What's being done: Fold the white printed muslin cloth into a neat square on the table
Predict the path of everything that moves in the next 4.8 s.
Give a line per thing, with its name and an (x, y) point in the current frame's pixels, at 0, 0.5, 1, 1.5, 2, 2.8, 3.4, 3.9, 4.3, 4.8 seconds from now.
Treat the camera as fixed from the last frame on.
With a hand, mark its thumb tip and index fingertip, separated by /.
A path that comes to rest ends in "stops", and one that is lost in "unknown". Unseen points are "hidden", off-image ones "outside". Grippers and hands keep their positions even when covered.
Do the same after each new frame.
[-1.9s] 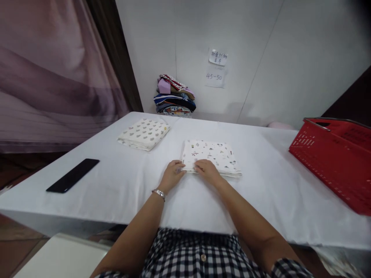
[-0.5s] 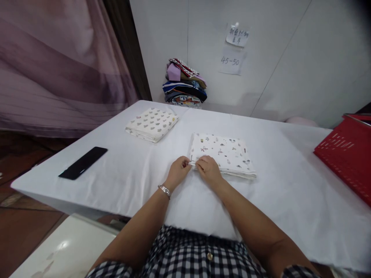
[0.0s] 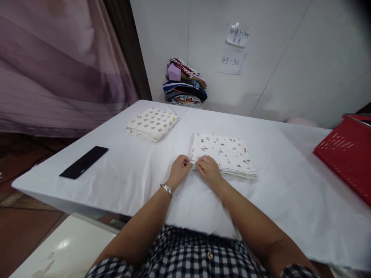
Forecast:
right hand: (198, 165)/(195, 166) (197, 165)/(195, 166) (196, 165)/(194, 166) (200, 166)/(197, 166) (248, 172)/(243, 169) (258, 170)/(251, 167) (256, 175)/(250, 171) (260, 175)/(252, 172) (255, 179)/(250, 172) (254, 176)/(251, 172)

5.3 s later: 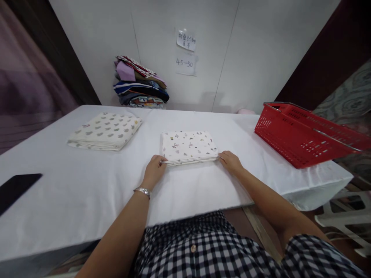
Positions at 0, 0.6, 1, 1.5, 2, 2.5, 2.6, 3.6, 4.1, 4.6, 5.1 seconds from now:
left hand: (164, 164)/(167, 163) (182, 162)/(184, 158) (186, 161)/(187, 159) (185, 160)/(188, 157) (187, 163)/(191, 161) (188, 161)/(189, 162) (188, 161)/(190, 162) (186, 161)/(190, 160) (186, 161)/(188, 161) (184, 163)/(185, 164) (173, 163)/(175, 163)
right hand: (220, 158)/(217, 156) (206, 159)/(202, 157) (202, 159)/(200, 157) (203, 158)/(199, 156) (202, 158)/(199, 155) (203, 159)/(198, 155) (203, 159)/(198, 157) (200, 160)/(196, 162) stops

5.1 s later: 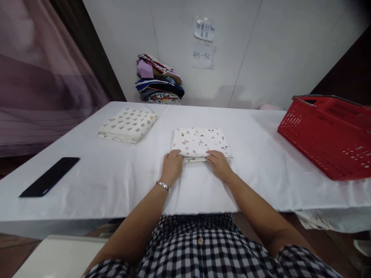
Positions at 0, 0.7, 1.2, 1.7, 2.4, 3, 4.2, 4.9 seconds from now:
white printed muslin cloth: (201, 144) (201, 144) (201, 144) (200, 145) (199, 145) (200, 144) (198, 145) (203, 153)
left hand: (181, 159)/(183, 159) (177, 164)/(178, 162) (177, 164)/(177, 163) (176, 163)/(175, 164) (177, 163)/(178, 162) (175, 157)/(173, 163) (175, 152)/(169, 147) (172, 149)/(170, 144)
right hand: (208, 159)/(205, 160) (209, 160)/(206, 161) (209, 161)/(206, 161) (210, 160)/(205, 156) (223, 156)/(219, 156) (229, 151)/(227, 149) (225, 152)/(225, 146) (201, 155)/(199, 146)

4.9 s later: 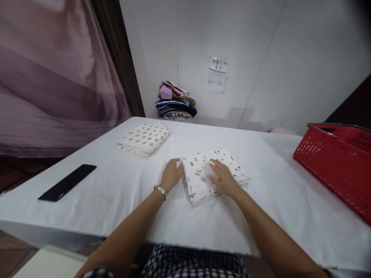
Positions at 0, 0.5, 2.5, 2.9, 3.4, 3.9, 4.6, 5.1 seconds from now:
white printed muslin cloth: (212, 174) (211, 173) (213, 164) stops
left hand: (181, 166)/(180, 161) (180, 162)/(183, 155) (189, 167)/(190, 162) (187, 166)/(188, 158) (186, 163)/(188, 159) (185, 163)/(188, 157) (206, 185)/(214, 179) (212, 182)/(222, 180)
right hand: (210, 176)/(209, 166) (203, 184)/(203, 174) (232, 151)/(233, 144) (211, 178)/(208, 169) (216, 189)/(209, 181) (215, 189)/(208, 182) (234, 185)/(235, 178) (230, 185)/(231, 178)

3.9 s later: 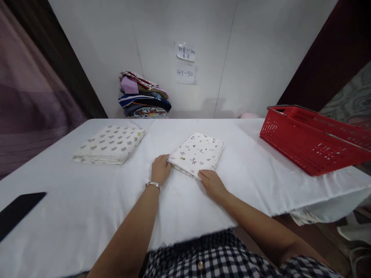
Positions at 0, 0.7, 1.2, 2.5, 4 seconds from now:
white printed muslin cloth: (197, 154) (196, 156) (198, 155) (197, 164) (188, 158)
left hand: (169, 162)/(171, 156) (194, 179)/(201, 171) (199, 175)/(208, 170) (173, 160)/(174, 155) (165, 162)/(159, 157)
right hand: (203, 180)/(196, 175) (219, 172)/(219, 166) (216, 173)/(215, 166) (235, 164)/(233, 154) (199, 172)/(197, 164)

